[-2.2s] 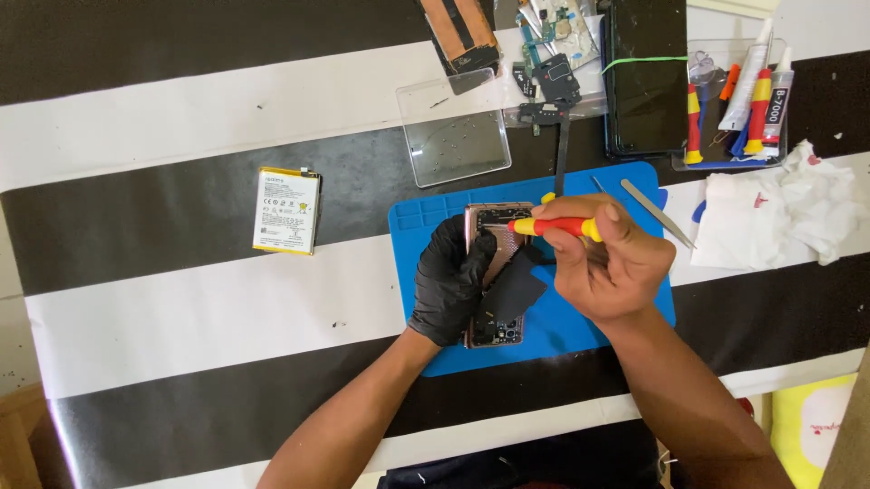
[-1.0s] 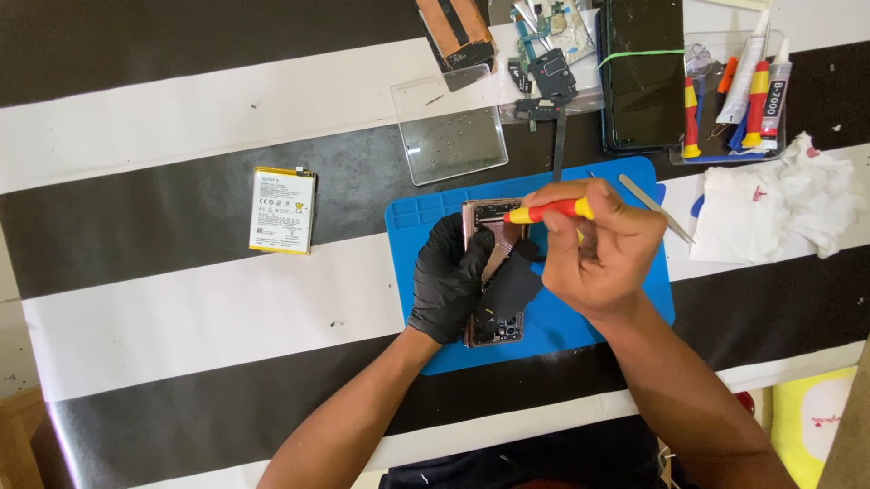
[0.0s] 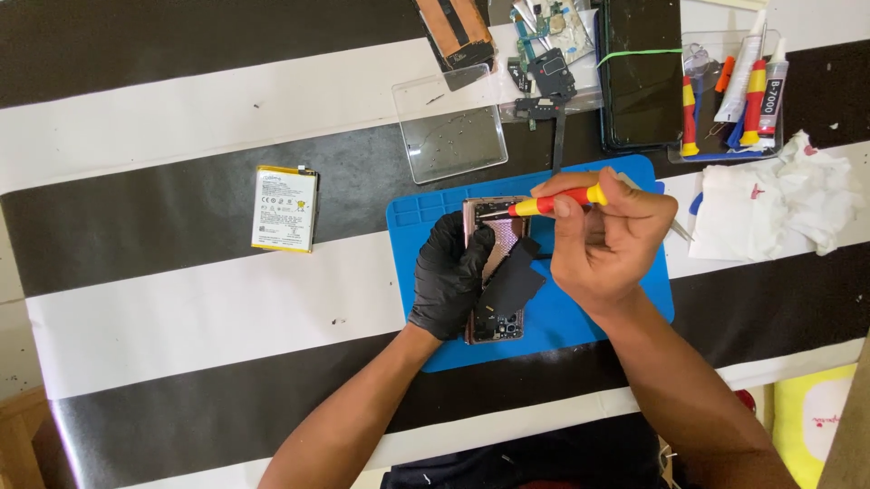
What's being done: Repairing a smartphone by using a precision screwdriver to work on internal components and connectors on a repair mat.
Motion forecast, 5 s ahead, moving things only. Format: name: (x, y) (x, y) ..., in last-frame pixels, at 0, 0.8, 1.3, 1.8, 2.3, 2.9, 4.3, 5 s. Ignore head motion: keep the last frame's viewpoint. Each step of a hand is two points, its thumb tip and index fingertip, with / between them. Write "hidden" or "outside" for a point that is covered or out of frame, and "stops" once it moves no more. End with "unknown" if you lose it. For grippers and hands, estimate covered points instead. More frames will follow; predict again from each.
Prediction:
red and yellow screwdriver: (549, 204) (527, 221) (525, 216) (519, 217) (521, 217) (530, 214) (533, 209) (653, 163)
left hand: (508, 235)/(487, 205) (505, 224)/(487, 209) (497, 222)/(486, 218) (498, 221)/(489, 217) (502, 221)/(490, 217) (501, 222)/(488, 215) (490, 222)/(484, 221) (484, 229)/(485, 214)
right hand: (563, 202)/(603, 177) (519, 236)/(538, 218) (518, 220)/(543, 214) (526, 220)/(526, 217) (501, 239)/(536, 211) (537, 215)/(542, 211) (535, 211)/(529, 216) (657, 155)/(743, 128)

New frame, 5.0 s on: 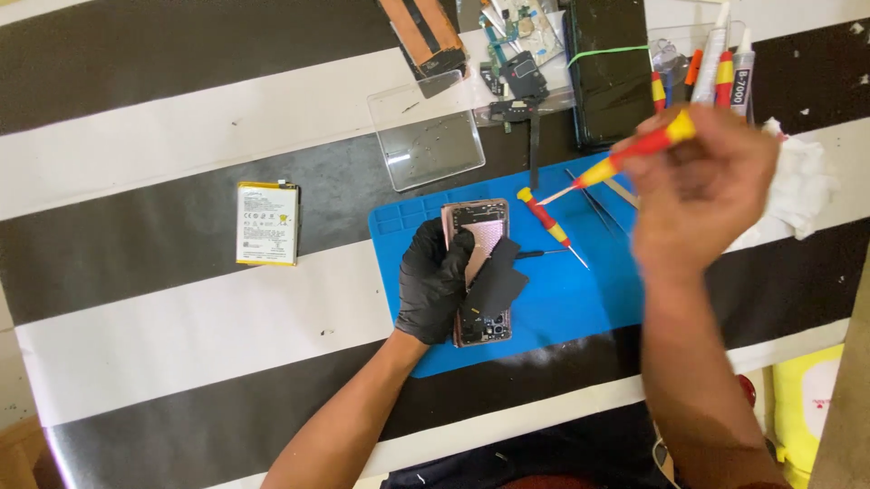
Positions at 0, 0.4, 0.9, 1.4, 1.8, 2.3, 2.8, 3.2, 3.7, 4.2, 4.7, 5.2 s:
opened pink smartphone: (478, 273) (478, 272) (477, 273) (477, 273) (477, 272) (477, 272) (473, 275) (396, 248) (485, 284) stops
red and yellow screwdriver: (620, 160) (616, 216) (558, 212) (558, 164) stops
red and yellow screwdriver: (553, 227) (553, 227) (553, 227) (581, 182) (645, 183) (791, 195) (807, 192) (857, 166) (649, 134) (594, 150) (595, 152) (541, 186)
crumpled white tissue: (792, 186) (792, 186) (792, 186) (792, 186) (792, 186) (765, 186) (772, 193) stops
left hand: (465, 233)/(466, 218) (463, 233)/(465, 222) (465, 226)/(461, 227) (465, 227)/(458, 227) (473, 226)/(465, 229) (464, 234)/(464, 223) (458, 238)/(457, 222) (360, 204)/(376, 184) (474, 243)/(477, 235) (485, 232)/(480, 232) (478, 241)/(477, 225) (479, 238)/(479, 225)
right hand: (625, 151)/(702, 122) (591, 210)/(588, 170) (546, 215)/(535, 180) (561, 191)/(589, 151) (631, 165)/(638, 123) (746, 195)/(779, 169) (743, 205)/(772, 161) (817, 157)/(828, 131) (640, 126)/(694, 56) (567, 162)/(584, 133) (592, 154)/(637, 100) (538, 204)/(591, 161)

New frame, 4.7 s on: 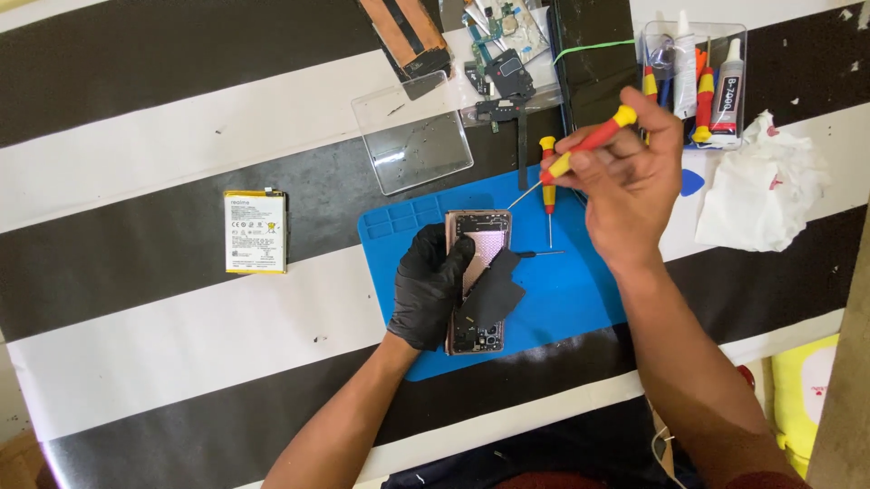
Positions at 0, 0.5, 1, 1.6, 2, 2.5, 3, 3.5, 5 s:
red and yellow screwdriver: (571, 158) (526, 194) (519, 206) (519, 209) (515, 216) (512, 222) (535, 218) (538, 217) (523, 233)
right hand: (578, 153)/(622, 98) (525, 205)/(576, 161) (514, 213)/(569, 168) (515, 215)/(569, 174) (510, 226)/(564, 181) (509, 227)/(550, 186) (523, 222)/(580, 188) (524, 225)/(579, 191) (523, 238)/(535, 218)

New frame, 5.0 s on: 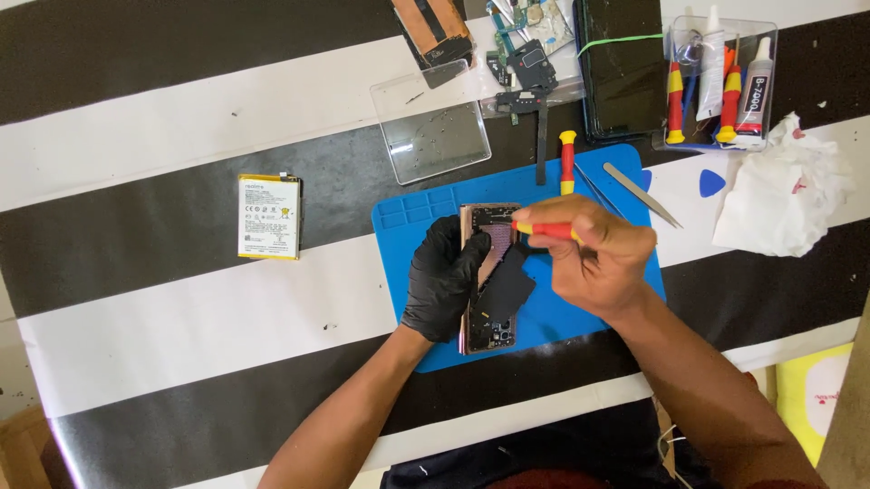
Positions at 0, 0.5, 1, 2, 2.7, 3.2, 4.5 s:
red and yellow screwdriver: (542, 230) (531, 216) (529, 212) (530, 219) (533, 207) (539, 211) (541, 211)
right hand: (540, 234)/(557, 214) (530, 218)/(559, 181) (546, 211)/(573, 198) (519, 235)/(567, 208) (535, 212)/(567, 189) (533, 213)/(580, 195) (541, 218)/(569, 196)

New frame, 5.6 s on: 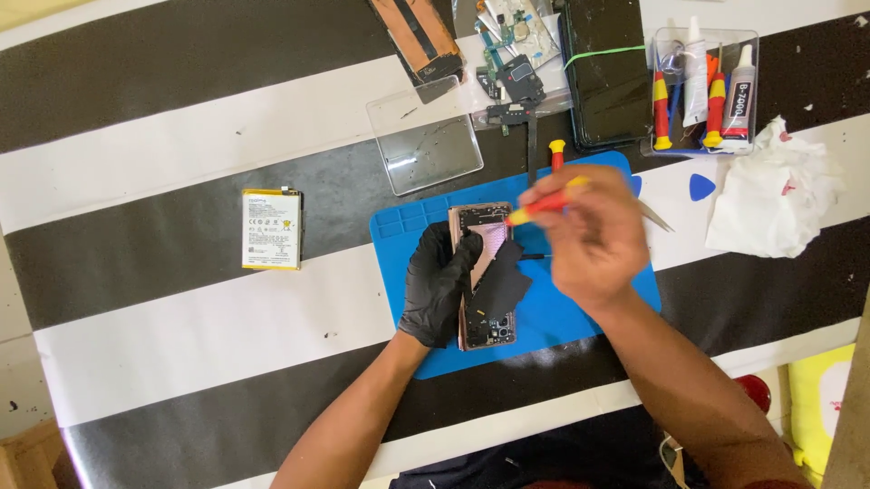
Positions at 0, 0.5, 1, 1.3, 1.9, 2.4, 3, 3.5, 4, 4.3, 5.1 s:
red and yellow screwdriver: (538, 206) (510, 212) (505, 217) (495, 226) (494, 224) (549, 194) (621, 230) (606, 271) stops
blue triangular opening pick: (701, 187) (701, 187) (701, 187) (701, 187) (701, 187) (701, 187) (701, 187) (702, 186) (702, 186) (694, 188) (483, 230)
left hand: (478, 225)/(479, 235) (485, 234)/(480, 230) (476, 233)/(481, 231) (487, 231)/(479, 226) (484, 227)/(479, 226) (479, 241)/(479, 222) (479, 239)/(479, 220) (479, 239)/(479, 220) (478, 236)/(478, 221) (465, 231)/(475, 213) (487, 224)/(476, 223)
right hand: (543, 212)/(574, 187) (525, 212)/(565, 178) (520, 215)/(555, 185) (513, 221)/(534, 201) (512, 218)/(512, 205) (560, 198)/(608, 170) (649, 221)/(670, 193) (658, 203)/(661, 186) (686, 205)/(710, 170) (682, 191)/(694, 185) (505, 223)/(489, 226)

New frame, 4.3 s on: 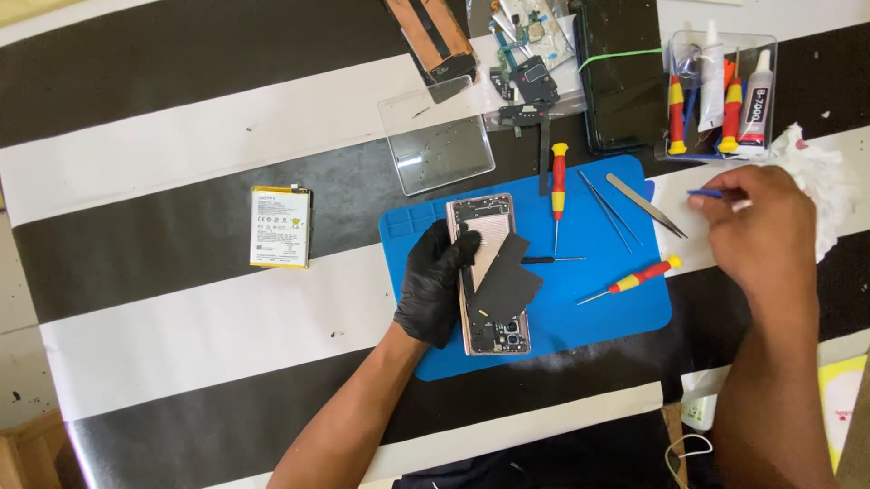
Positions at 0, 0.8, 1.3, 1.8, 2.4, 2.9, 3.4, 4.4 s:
opened pink smartphone: (489, 274) (493, 276) (493, 276) (495, 276) (493, 274) (494, 274) (495, 282) (490, 293)
blue triangular opening pick: (708, 194) (493, 234) (497, 236) (498, 235) (569, 228) (627, 222) stops
silver tweezers: (646, 205) (646, 205) (646, 205) (646, 205) (646, 205) (640, 200) (671, 220) (520, 270)
left hand: (476, 234)/(485, 215) (498, 227)/(486, 225) (502, 227)/(490, 222) (505, 227)/(491, 220) (493, 230)/(480, 219) (482, 242)/(480, 220) (480, 240)/(487, 223) (503, 217)/(478, 230)
right hand: (695, 196)/(707, 191) (516, 226)/(500, 228) (510, 226)/(501, 235) (509, 227)/(504, 242) (540, 225)/(534, 225) (649, 218)/(657, 211) (602, 225)/(624, 215) (503, 255)/(496, 260)

